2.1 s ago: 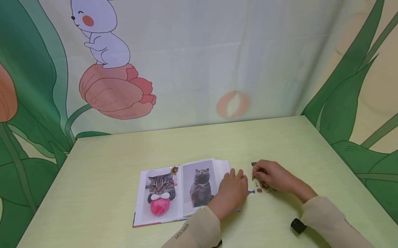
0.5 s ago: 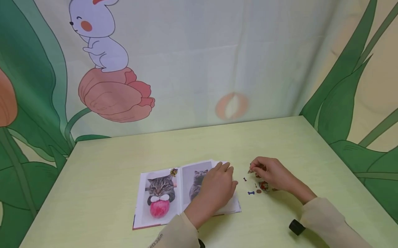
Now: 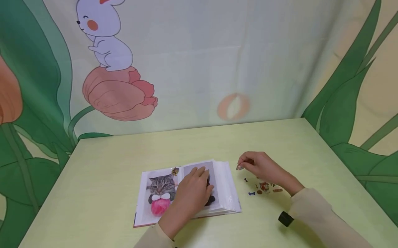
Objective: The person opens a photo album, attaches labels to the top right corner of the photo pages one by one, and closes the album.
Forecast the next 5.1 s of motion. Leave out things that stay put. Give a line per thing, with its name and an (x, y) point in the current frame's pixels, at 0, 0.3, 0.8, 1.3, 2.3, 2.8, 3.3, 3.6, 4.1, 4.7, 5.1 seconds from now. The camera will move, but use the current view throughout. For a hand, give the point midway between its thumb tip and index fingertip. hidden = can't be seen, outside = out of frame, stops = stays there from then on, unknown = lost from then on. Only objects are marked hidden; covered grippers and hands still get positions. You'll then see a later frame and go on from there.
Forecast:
small pink cartoon sticker: (239, 167) (230, 166) (220, 164) (211, 164) (209, 167) stops
left hand: (205, 172) (202, 177) (205, 181) (204, 182) unknown
right hand: (231, 162) (223, 160) (213, 157) (204, 156) (202, 159) (202, 156) (204, 166) (204, 166) (203, 162) (204, 167) (203, 164)

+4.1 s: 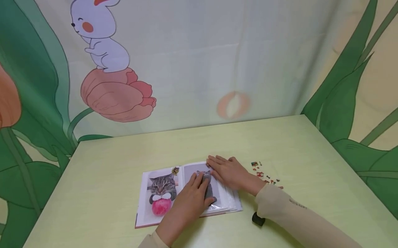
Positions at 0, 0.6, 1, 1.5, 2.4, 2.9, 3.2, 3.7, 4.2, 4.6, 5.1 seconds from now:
right hand: (203, 161) (204, 166) (203, 163) (204, 168) (203, 170) (202, 169) (204, 165) (204, 163) (207, 159) (205, 168) (204, 163)

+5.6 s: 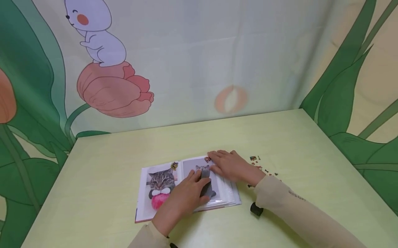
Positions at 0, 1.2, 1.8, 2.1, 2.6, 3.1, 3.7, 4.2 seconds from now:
left hand: (205, 182) (212, 184) (210, 179) (205, 175) (189, 169) (169, 174) (156, 185) (159, 191)

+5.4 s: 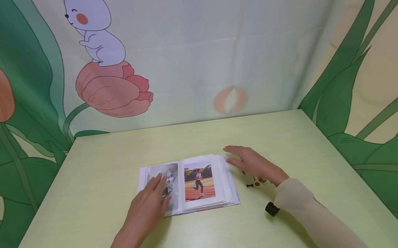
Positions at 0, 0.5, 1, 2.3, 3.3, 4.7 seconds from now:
left hand: (167, 180) (186, 169) (207, 164) (236, 170) stops
right hand: (218, 151) (236, 151) (245, 154) (246, 165) stops

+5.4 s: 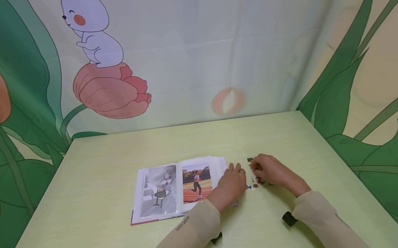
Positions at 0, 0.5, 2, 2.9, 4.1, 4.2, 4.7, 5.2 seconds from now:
small red and white cartoon sticker: (253, 168) (256, 169) (266, 167) (264, 167) (216, 159) (212, 158) (189, 158) (175, 162)
left hand: (235, 173) (235, 173) (235, 174) (229, 167) (165, 169) (164, 169) (159, 172) (160, 176)
right hand: (243, 166) (245, 164) (254, 162) (251, 162) (209, 153) (205, 153) (185, 152) (173, 155)

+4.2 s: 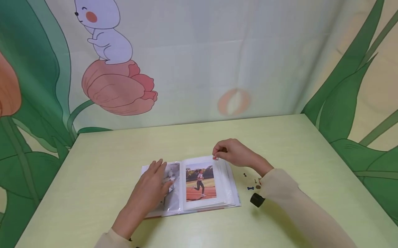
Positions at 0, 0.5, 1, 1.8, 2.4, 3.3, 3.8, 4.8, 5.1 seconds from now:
small red and white cartoon sticker: (216, 158) (193, 156) (179, 160) (176, 166) (176, 166) (175, 167) (175, 167) hidden hidden
left hand: (168, 167) (163, 169) (163, 174) (163, 178) (163, 180) (164, 181) (163, 185) (166, 179) (166, 180)
right hand: (209, 152) (189, 151) (176, 154) (173, 157) (171, 156) (171, 165) (175, 168) (172, 168) (173, 164)

